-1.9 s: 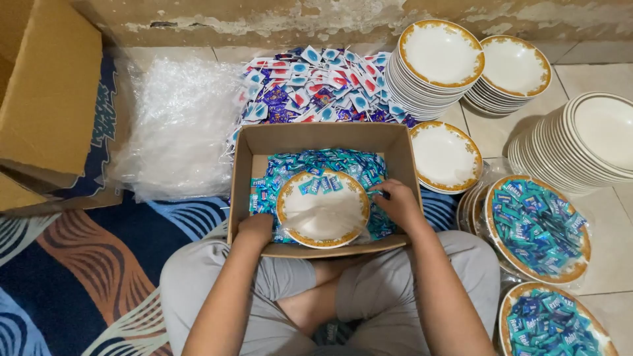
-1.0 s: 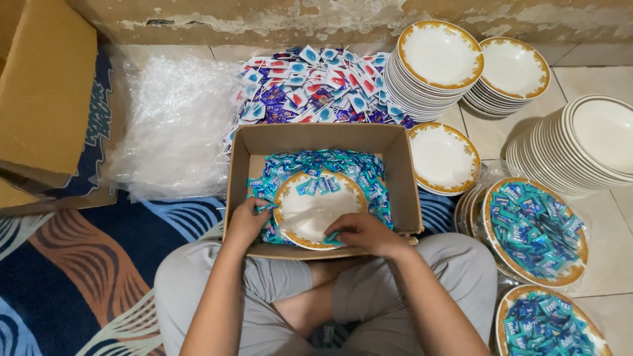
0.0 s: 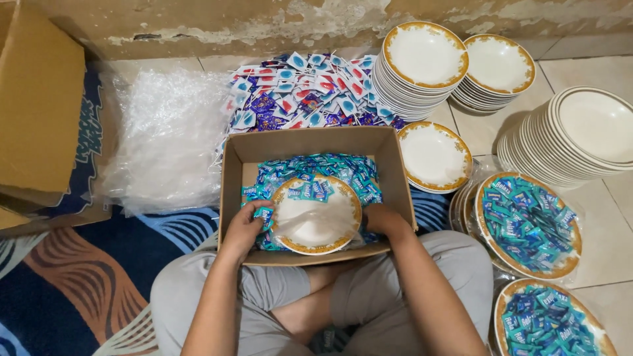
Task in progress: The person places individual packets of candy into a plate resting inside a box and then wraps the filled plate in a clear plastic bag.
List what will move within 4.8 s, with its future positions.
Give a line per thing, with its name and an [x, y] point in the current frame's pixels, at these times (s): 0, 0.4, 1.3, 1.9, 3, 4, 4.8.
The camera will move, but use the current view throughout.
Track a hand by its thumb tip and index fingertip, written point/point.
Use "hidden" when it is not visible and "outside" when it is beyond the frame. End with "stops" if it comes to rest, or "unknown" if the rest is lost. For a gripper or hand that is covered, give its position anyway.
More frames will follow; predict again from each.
teal candy packet: [264, 213] [262, 208] [322, 237] hidden hidden hidden hidden
teal candy packet: hidden hidden [371, 202] [371, 198] [327, 231] hidden hidden
left hand: [260, 221]/[270, 202] [265, 216]/[266, 196] [292, 216]/[307, 203] [258, 224]/[260, 220] [257, 213]/[258, 206] [257, 213]/[262, 197] [273, 214]/[269, 191]
right hand: [368, 224]/[365, 222] [376, 208]/[370, 202] [378, 204]/[371, 199] [374, 204]/[367, 194] [335, 229]/[323, 220] [360, 240]/[366, 222] [377, 209]/[369, 203]

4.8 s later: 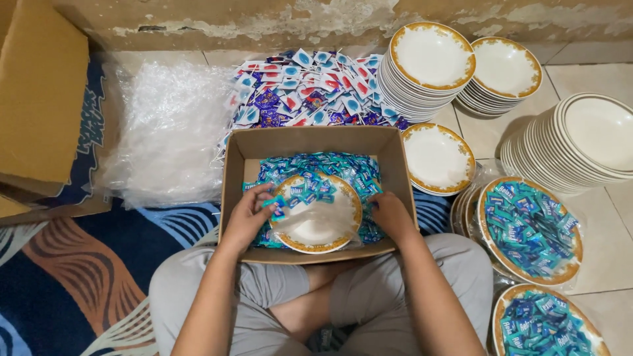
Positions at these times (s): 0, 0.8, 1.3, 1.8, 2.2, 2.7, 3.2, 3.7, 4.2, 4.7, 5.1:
teal candy packet: hidden hidden hidden hidden hidden hidden hidden [266, 209] [313, 232] hidden hidden
left hand: [274, 209]/[270, 186] [264, 210]/[267, 197] [260, 225]/[263, 217] [252, 201]/[256, 189] [254, 202]/[260, 190] [255, 202]/[261, 189] [255, 202]/[255, 189] [260, 202]/[266, 197] [306, 225]/[311, 207] [274, 247]/[269, 230] [255, 218]/[260, 218]
right hand: [376, 207]/[369, 202] [374, 205]/[366, 199] [373, 204]/[364, 196] [320, 237]/[310, 229] [375, 215]/[375, 208] [375, 215]/[376, 211] [379, 211]/[372, 202] [379, 211]/[373, 204] [380, 214]/[374, 209] [379, 213]/[373, 207] [380, 208]/[373, 201]

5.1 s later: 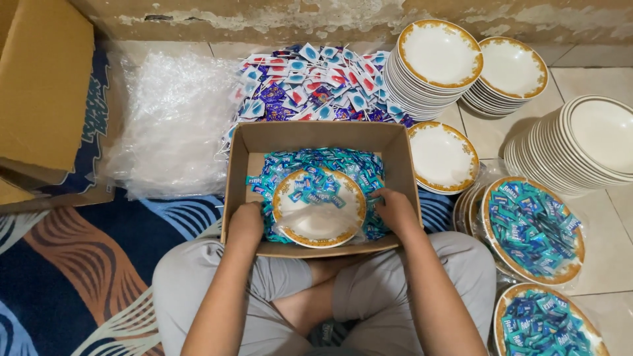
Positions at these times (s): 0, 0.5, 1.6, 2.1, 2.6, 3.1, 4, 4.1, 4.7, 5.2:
teal candy packet: [376, 200] [333, 223] hidden hidden hidden hidden hidden hidden hidden hidden
teal candy packet: hidden [263, 203] [269, 205] [306, 226] [318, 225] hidden hidden hidden hidden hidden
teal candy packet: hidden hidden hidden hidden hidden hidden hidden hidden [372, 192] [332, 228]
left hand: [255, 214]/[260, 214] [262, 211]/[257, 209] [266, 202]/[266, 199] [300, 222]/[309, 219] [313, 223]/[320, 218] [270, 241]/[262, 229] [252, 229]/[254, 227] [253, 226]/[255, 226] [258, 218]/[259, 221] [254, 203]/[258, 200]
right hand: [380, 205]/[373, 198] [341, 221]/[331, 212] [373, 205]/[369, 201] [374, 204]/[367, 198] [374, 202]/[366, 195] [374, 200]/[367, 192] [373, 198]/[366, 191] [373, 198]/[366, 191] [368, 199]/[363, 191] [341, 230]/[328, 218]

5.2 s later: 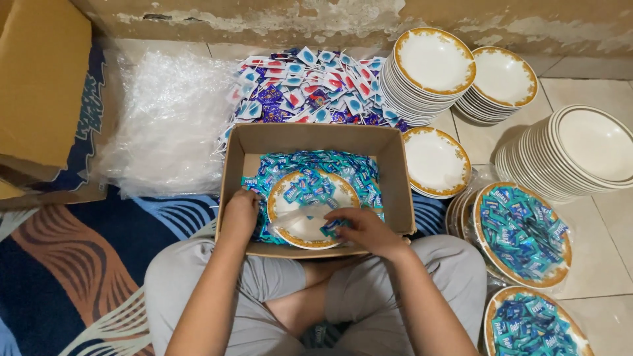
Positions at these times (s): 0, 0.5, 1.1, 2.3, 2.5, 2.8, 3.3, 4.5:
left hand: [255, 202]/[259, 199] [261, 200]/[266, 194] [264, 203]/[271, 198] [266, 192]/[275, 183] [258, 205]/[262, 204] [260, 238]/[264, 218] [258, 201]/[259, 193] [264, 206]/[261, 191]
right hand: [342, 231]/[329, 218] [370, 201]/[373, 198] [371, 226]/[367, 221] [376, 212]/[368, 205] [376, 210]/[367, 205] [375, 208]/[367, 203] [375, 204]/[368, 196] [361, 236]/[361, 220]

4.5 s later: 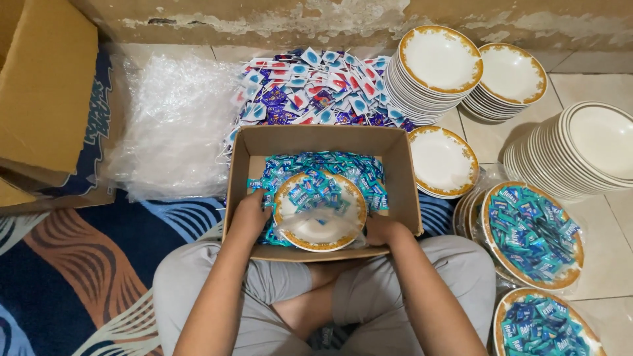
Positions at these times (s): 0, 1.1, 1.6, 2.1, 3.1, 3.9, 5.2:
left hand: [268, 209]/[265, 194] [324, 239]/[326, 225] [266, 228]/[263, 220] [255, 211]/[260, 205] [262, 205]/[266, 193] [264, 206]/[268, 195] [269, 202]/[277, 184]
right hand: [366, 238]/[366, 222] [377, 209]/[367, 200] [375, 206]/[368, 199] [376, 203]/[371, 198] [318, 244]/[308, 229] [375, 221]/[374, 217] [378, 210]/[370, 203]

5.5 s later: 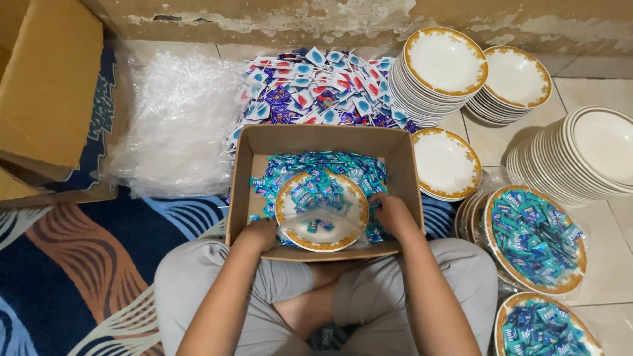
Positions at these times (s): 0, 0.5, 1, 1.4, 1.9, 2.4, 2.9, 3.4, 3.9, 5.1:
teal candy packet: hidden hidden hidden hidden hidden hidden [273, 195] [283, 203] [329, 232] hidden
left hand: [276, 242]/[274, 227] [262, 221]/[263, 219] [261, 216]/[264, 211] [264, 219]/[267, 212] [266, 218]/[269, 214] [267, 203]/[268, 186] [273, 205]/[274, 188] [290, 213]/[290, 201] [308, 216]/[313, 200] [265, 214]/[263, 208]
right hand: [379, 212]/[371, 203] [374, 208]/[369, 201] [341, 225]/[333, 217] [301, 245]/[308, 233] [281, 232]/[299, 216] [385, 205]/[386, 193] [375, 240]/[374, 235] [379, 223]/[377, 222] [381, 220]/[379, 221] [358, 220]/[350, 218]

